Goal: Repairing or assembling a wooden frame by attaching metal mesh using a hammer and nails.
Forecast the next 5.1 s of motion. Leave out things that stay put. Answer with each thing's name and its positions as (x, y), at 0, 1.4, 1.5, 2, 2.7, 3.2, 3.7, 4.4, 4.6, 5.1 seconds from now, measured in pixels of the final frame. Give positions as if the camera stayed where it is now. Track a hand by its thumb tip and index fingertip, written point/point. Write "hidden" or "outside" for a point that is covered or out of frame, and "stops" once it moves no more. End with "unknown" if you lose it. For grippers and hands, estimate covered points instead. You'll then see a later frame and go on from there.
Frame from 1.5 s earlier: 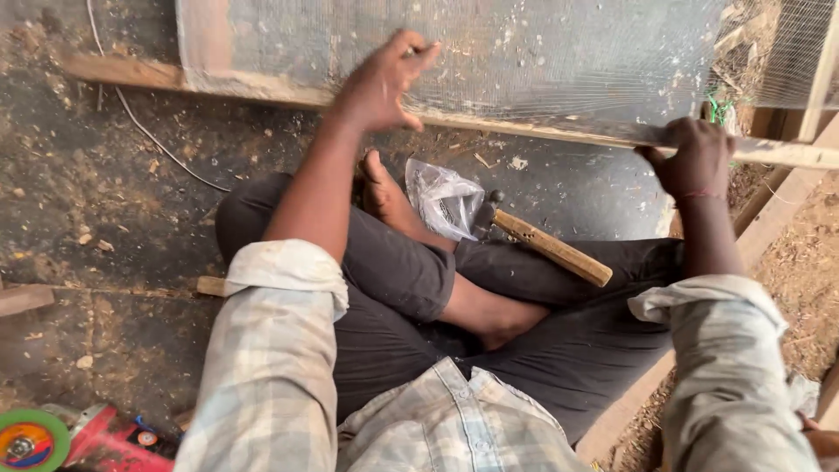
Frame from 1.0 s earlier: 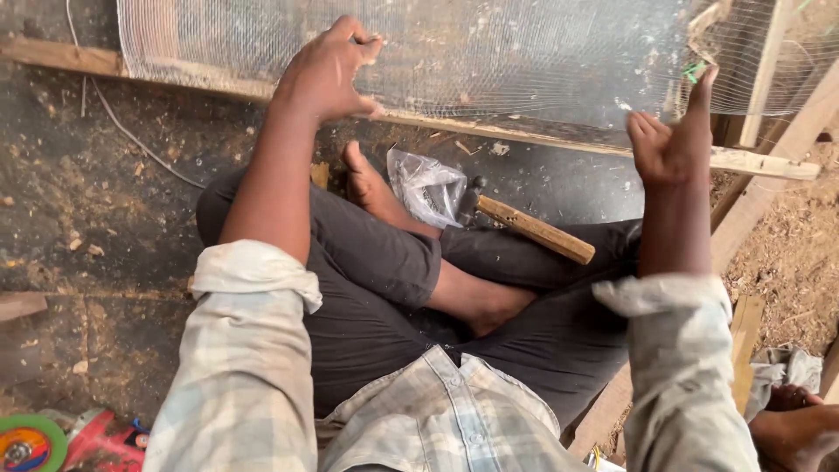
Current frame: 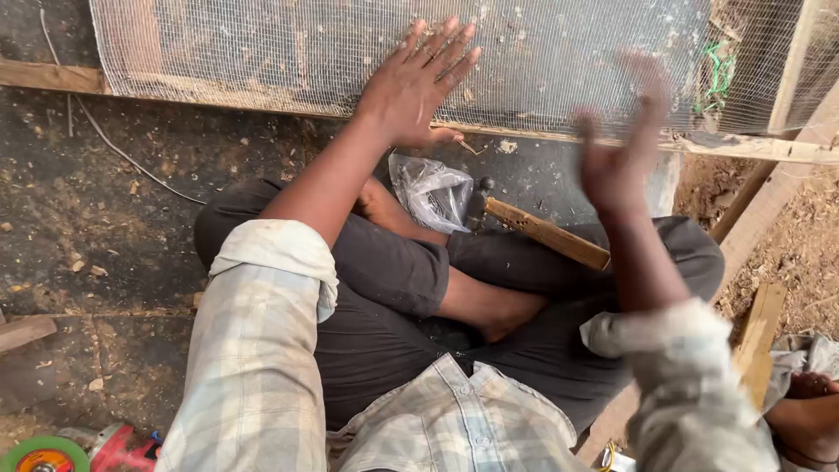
wooden frame with wire mesh: (452, 72) (430, 81) stops
hammer with wooden handle: (537, 231) (537, 231) (537, 231) (537, 231) (537, 231) (537, 231) (537, 231) (519, 113) (493, 122) (490, 132)
left hand: (459, 138)/(476, 48) (444, 206)/(438, 207) (445, 202)/(440, 204) (449, 90)/(446, 91) (445, 92)/(448, 85) (450, 94)/(449, 91) (451, 99)/(451, 90) (441, 106)/(434, 74) stops
right hand: (589, 127)/(648, 84) (488, 140)/(469, 106) (488, 139)/(469, 106) (486, 139)/(468, 105) (486, 135)/(469, 103) (486, 134)/(472, 103) (482, 145)/(475, 93) (516, 189)/(542, 109) (500, 183)/(513, 107) (497, 190)/(508, 117)

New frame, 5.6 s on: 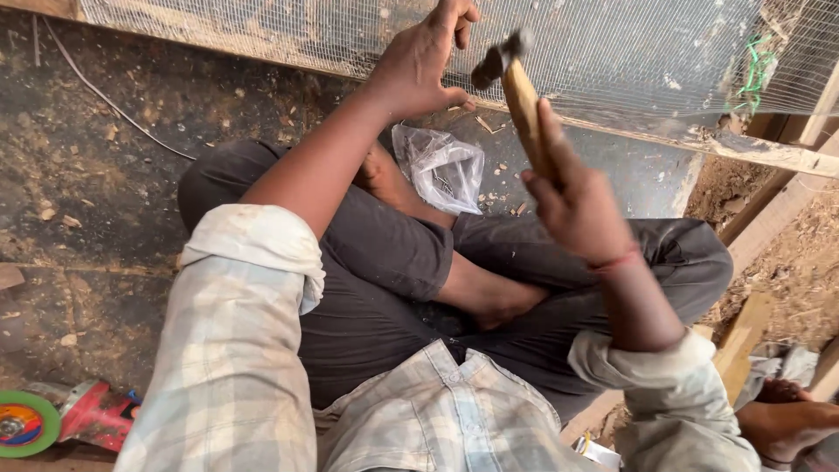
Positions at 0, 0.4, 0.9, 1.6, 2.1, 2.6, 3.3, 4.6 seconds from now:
wooden frame with wire mesh: (456, 46) (456, 46) (456, 46) (456, 46) (456, 46) (456, 46) (532, 39) (540, 37)
hammer with wooden handle: (524, 110) (564, 114) (537, 120) (593, 73) (516, 141) (538, 205) (572, 227) (572, 227)
left hand: (474, 106)/(473, 14) (470, 112)/(470, 20) (472, 107)/(470, 21) (470, 111)/(477, 16) (462, 95)/(478, 18) (440, 98)/(473, 31) (404, 7)/outside (497, 103)/(542, 5)
right hand: (528, 172)/(557, 110) (550, 185)/(591, 134) (540, 176)/(577, 123) (580, 160)/(583, 85) (526, 184)/(535, 125) (568, 215)/(566, 189) (612, 138)/(642, 131) (804, 87)/(827, 97)

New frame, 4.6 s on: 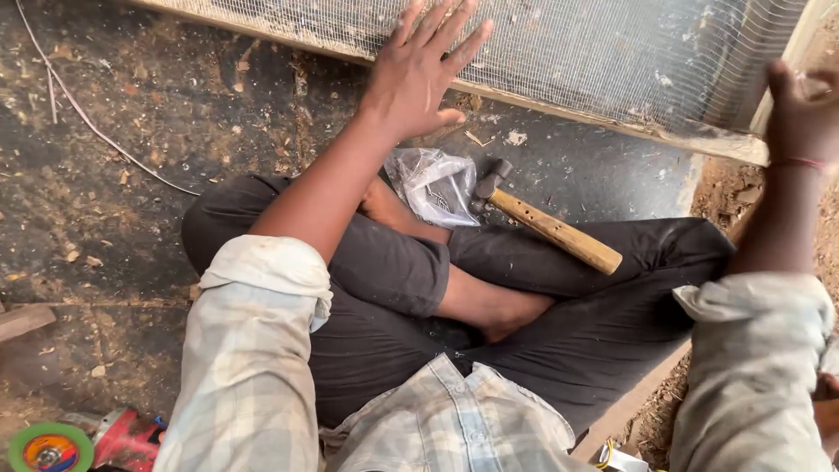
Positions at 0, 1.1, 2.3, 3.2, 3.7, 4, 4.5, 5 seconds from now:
hammer with wooden handle: (545, 227) (545, 227) (545, 227) (545, 227) (545, 227) (545, 227) (541, 211) (578, 115)
left hand: (462, 117)/(489, 20) (478, 146)/(482, 133) (445, 196)/(440, 197) (527, 71)/(527, 67) (530, 76)/(529, 70) (526, 81)/(526, 71) (525, 78)/(515, 55) (521, 78)/(515, 51)
right hand: (782, 67)/(810, 75) (509, 114)/(507, 56) (509, 115)/(508, 57) (509, 128)/(531, 68) (513, 131)/(531, 69) (514, 145)/(549, 33) (544, 231)/(546, 224) (582, 175)/(605, 105)

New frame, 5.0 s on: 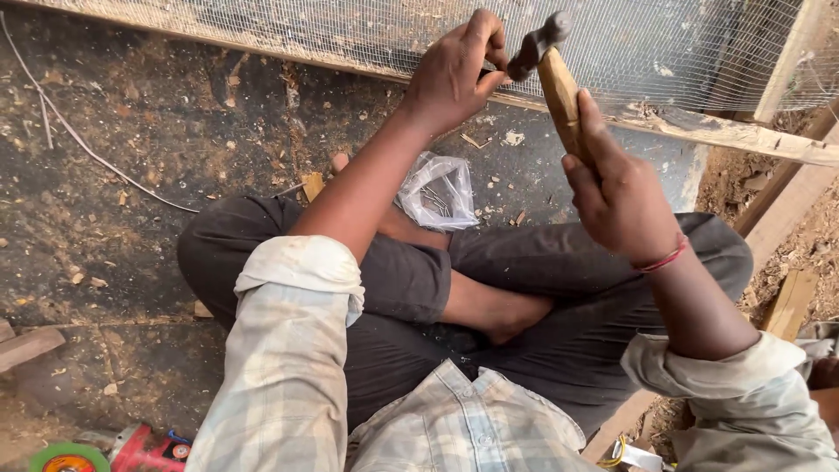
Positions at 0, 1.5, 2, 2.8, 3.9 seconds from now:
wooden frame with wire mesh: (482, 39) (482, 39) (482, 39) (482, 39) (447, 29)
hammer with wooden handle: (564, 102) (556, 110) (559, 103) (551, 127) (512, 210)
left hand: (506, 70)/(496, 43) (503, 102)/(523, 15) (501, 114)/(523, 9) (481, 98)/(521, 9) (277, 11)/(190, 52)
right hand: (570, 161)/(587, 89) (568, 159)/(595, 90) (577, 154)/(601, 85) (557, 173)/(558, 126) (713, 164)/(793, 111)

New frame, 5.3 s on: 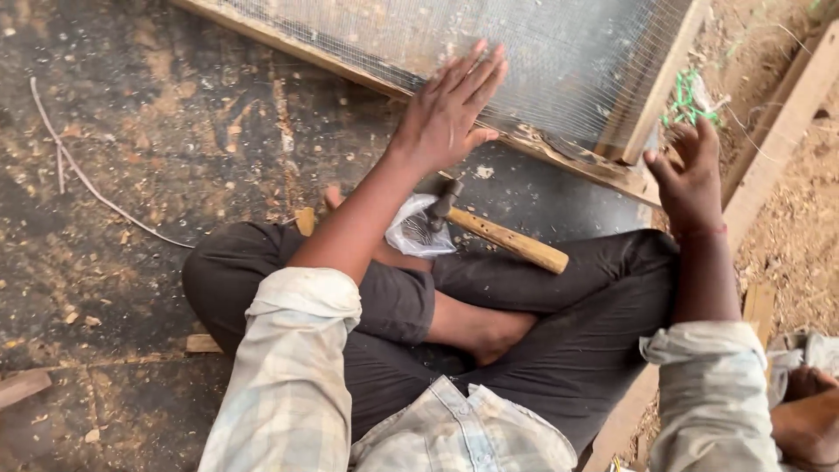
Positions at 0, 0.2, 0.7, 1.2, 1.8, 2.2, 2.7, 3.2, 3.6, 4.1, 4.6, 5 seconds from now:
wooden frame with wire mesh: (485, 59) (492, 59) (503, 66) (492, 66) (502, 77) stops
small metal nail: hidden hidden hidden hidden hidden hidden hidden hidden (449, 198) (540, 113) (533, 109) (531, 113)
left hand: (498, 128)/(504, 59) (499, 143)/(505, 59) (487, 152)/(511, 69) (482, 114)/(502, 70) (472, 133)/(478, 118) (428, 234)/(426, 235) (418, 218)/(418, 210) (409, 211)/(409, 203) (440, 205)/(446, 204) (534, 111)/(535, 112) (534, 105)/(532, 103) (531, 112)/(527, 109)
right hand: (648, 152)/(699, 117) (660, 147)/(655, 153) (652, 143)/(653, 150) (653, 148)/(704, 107) (524, 148)/(522, 96) (522, 146)/(522, 96) (524, 147)/(523, 96) (525, 149)/(522, 101) (526, 148)/(525, 97) (531, 149)/(534, 98) stops

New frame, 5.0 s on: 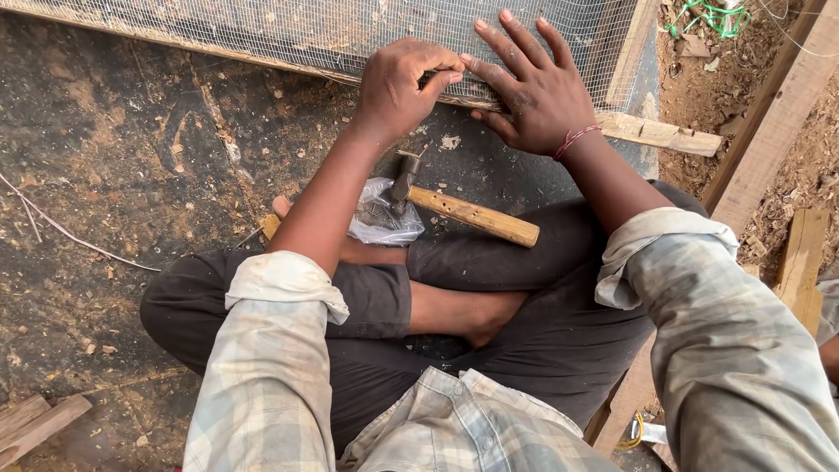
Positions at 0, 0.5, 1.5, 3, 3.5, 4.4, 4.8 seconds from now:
hammer with wooden handle: (465, 212) (465, 212) (485, 111) (512, 111) (498, 119) (536, 53) (612, 49)
small metal nail: (463, 72) (457, 76) (443, 77) hidden hidden hidden hidden
left hand: (461, 71)/(457, 68) (455, 74)/(442, 51) (450, 72)/(436, 54) (448, 108)/outside (444, 109)/outside (439, 98)/outside (436, 96)/outside
right hand: (472, 116)/(467, 58) (459, 173)/(472, 92) (489, 173)/(506, 100) (502, 164)/(537, 99) (487, 177)/(488, 146) (546, 95)/outside (584, 140)/(647, 49)

